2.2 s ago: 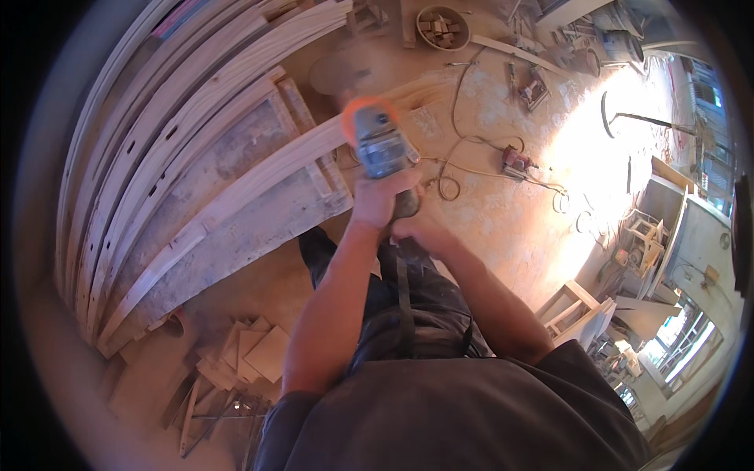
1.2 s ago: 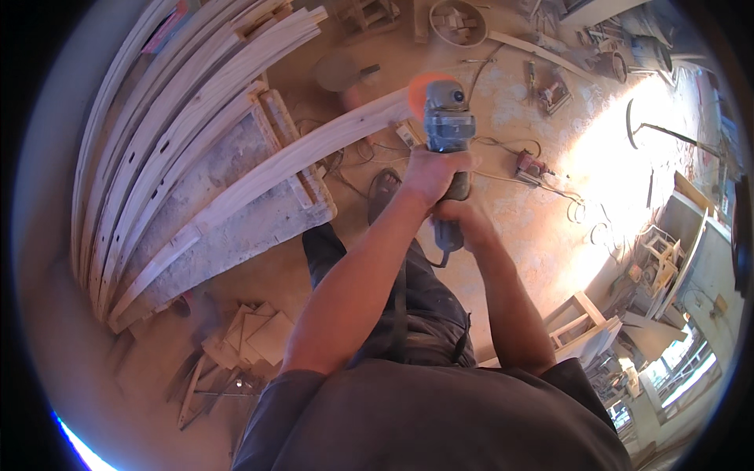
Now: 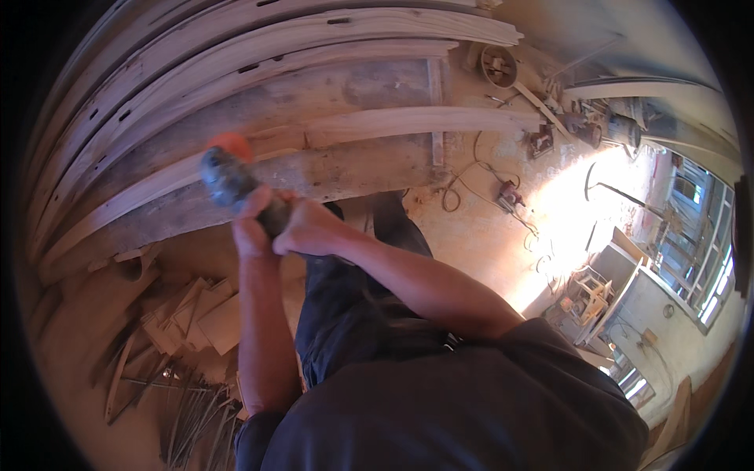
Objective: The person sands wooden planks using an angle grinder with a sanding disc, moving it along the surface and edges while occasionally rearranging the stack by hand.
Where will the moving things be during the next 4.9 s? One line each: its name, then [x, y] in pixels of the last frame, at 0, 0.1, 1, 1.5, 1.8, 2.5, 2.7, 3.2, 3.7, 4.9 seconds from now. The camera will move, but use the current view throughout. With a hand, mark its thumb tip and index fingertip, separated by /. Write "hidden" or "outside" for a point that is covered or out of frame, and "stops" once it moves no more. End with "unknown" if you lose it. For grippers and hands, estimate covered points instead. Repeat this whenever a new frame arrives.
grey angle grinder with orange sanding disc: [239, 191] [224, 199] [492, 161] [533, 154] [490, 143] [157, 226] [175, 219] [411, 174] [270, 191] [160, 236]
left hand: [263, 192]/[269, 188] [243, 196]/[252, 194] [513, 180]/[507, 176] [544, 170]/[535, 169] [511, 159]/[503, 158] [169, 221]/[179, 219] [194, 218]/[203, 217] [420, 198]/[412, 196] [290, 205]/[291, 203] [166, 244]/[172, 245]
right hand: [278, 247]/[275, 214] [268, 252]/[268, 219] [487, 216]/[481, 201] [525, 199]/[517, 191] [482, 201]/[475, 190] [189, 271]/[194, 240] [208, 269]/[214, 237] [390, 243]/[383, 235] [278, 256]/[285, 239] [176, 288]/[180, 266]

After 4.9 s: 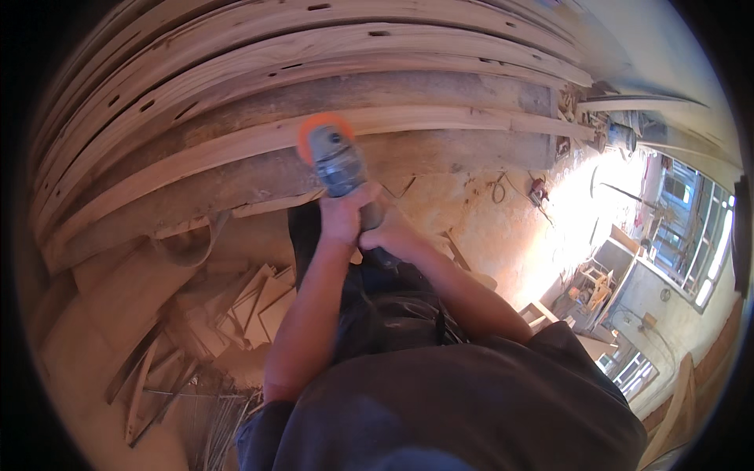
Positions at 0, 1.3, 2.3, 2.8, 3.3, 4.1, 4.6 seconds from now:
grey angle grinder with orange sanding disc: [345, 178] [523, 167] [396, 170] [488, 151] [387, 155] [217, 212] [441, 169]
long narrow wooden plank with grooved edge: [371, 119] [336, 125] [357, 133] stops
left hand: [369, 185]/[371, 187] [298, 144]/[299, 105] [425, 179]/[415, 173] [505, 171]/[493, 170] [412, 178]/[404, 178] [245, 213]/[246, 208] [458, 189]/[446, 186]
right hand: [361, 239]/[358, 216] [510, 200]/[503, 199] [422, 224]/[411, 201] [480, 205]/[471, 195] [384, 223]/[381, 210] [252, 262]/[250, 224] [436, 229]/[428, 217]

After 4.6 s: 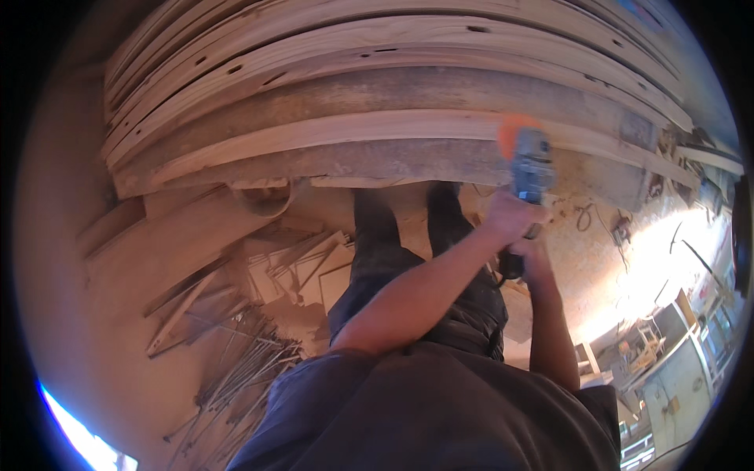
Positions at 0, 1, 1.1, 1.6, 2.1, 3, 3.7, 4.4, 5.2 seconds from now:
grey angle grinder with orange sanding disc: [530, 186] [176, 184] [163, 188] [166, 184] [173, 182] [282, 173] [405, 173] [192, 194] [164, 188]
left hand: [541, 212]/[532, 205] [181, 182]/[188, 182] [169, 184]/[176, 184] [172, 182]/[178, 183] [178, 183]/[184, 185] [297, 189]/[302, 190] [415, 203]/[409, 201] [202, 196]/[207, 195] [170, 185]/[176, 184]
right hand: [509, 247]/[505, 232] [194, 214]/[199, 198] [181, 215]/[185, 198] [183, 214]/[185, 204] [186, 218]/[195, 202] [289, 230]/[302, 207] [387, 237]/[387, 226] [207, 231]/[219, 214] [177, 218]/[184, 202]

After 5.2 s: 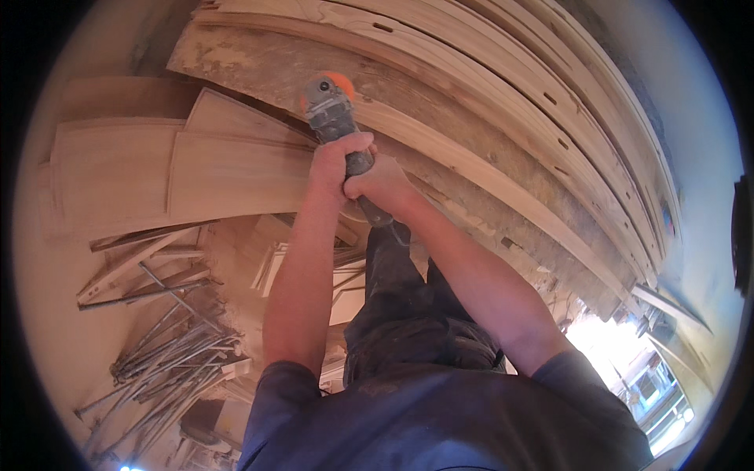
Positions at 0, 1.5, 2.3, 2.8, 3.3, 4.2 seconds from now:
grey angle grinder with orange sanding disc: [338, 130] [586, 302] [579, 326] [589, 308] [546, 239] [359, 106]
long narrow wooden plank with grooved edge: [504, 188] [504, 188] [545, 205] [524, 189] stops
left hand: [364, 137]/[366, 141] [572, 282]/[581, 265] [570, 237]/[578, 222] [571, 279]/[568, 258] [557, 253]/[550, 250] [382, 107]/[384, 116]
right hand: [349, 189]/[350, 168] [571, 317]/[568, 312] [564, 338]/[560, 332] [573, 323]/[567, 317] [527, 286]/[524, 273] [369, 172]/[371, 140]

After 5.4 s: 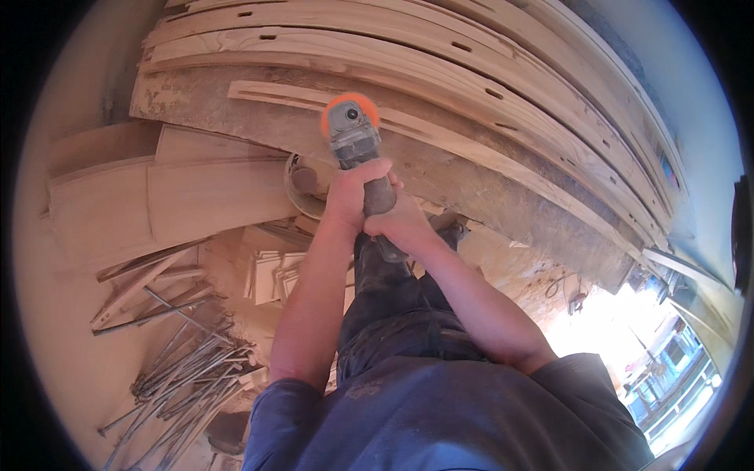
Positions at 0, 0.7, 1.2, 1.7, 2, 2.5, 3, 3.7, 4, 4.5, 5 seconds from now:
grey angle grinder with orange sanding disc: [360, 157] [483, 203] [522, 218] [406, 161] [281, 119] [308, 130] [460, 193] [547, 231] [500, 207] [572, 248] [555, 228]
left hand: [384, 163]/[386, 171] [500, 218]/[495, 220] [535, 237]/[525, 233] [430, 171]/[431, 178] [300, 118]/[308, 124] [327, 133]/[332, 137] [481, 202]/[480, 207] [561, 249]/[555, 250] [517, 211]/[515, 213] [581, 263]/[577, 264] [565, 237]/[562, 236]
right hand: [368, 225]/[373, 202] [473, 266]/[474, 240] [501, 274]/[501, 261] [411, 232]/[413, 214] [297, 180]/[302, 142] [314, 194]/[320, 166] [461, 255]/[458, 235] [529, 281]/[528, 274] [500, 263]/[491, 232] [559, 294]/[558, 283] [554, 275]/[548, 246]

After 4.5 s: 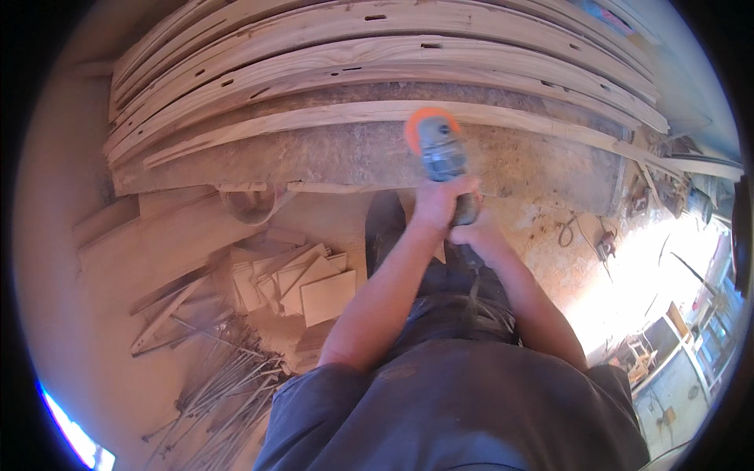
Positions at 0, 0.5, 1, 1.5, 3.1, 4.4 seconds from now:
grey angle grinder with orange sanding disc: [447, 165] [384, 150] [411, 147] [379, 146] [534, 165] [599, 178]
left hand: [470, 180]/[469, 183] [406, 153]/[410, 155] [433, 156]/[433, 157] [402, 146]/[407, 152] [560, 180]/[553, 178] [615, 192]/[611, 193]
right hand: [452, 233]/[454, 219] [406, 208]/[401, 175] [438, 215]/[436, 193] [412, 206]/[411, 189] [545, 229]/[537, 208] [597, 231]/[590, 215]

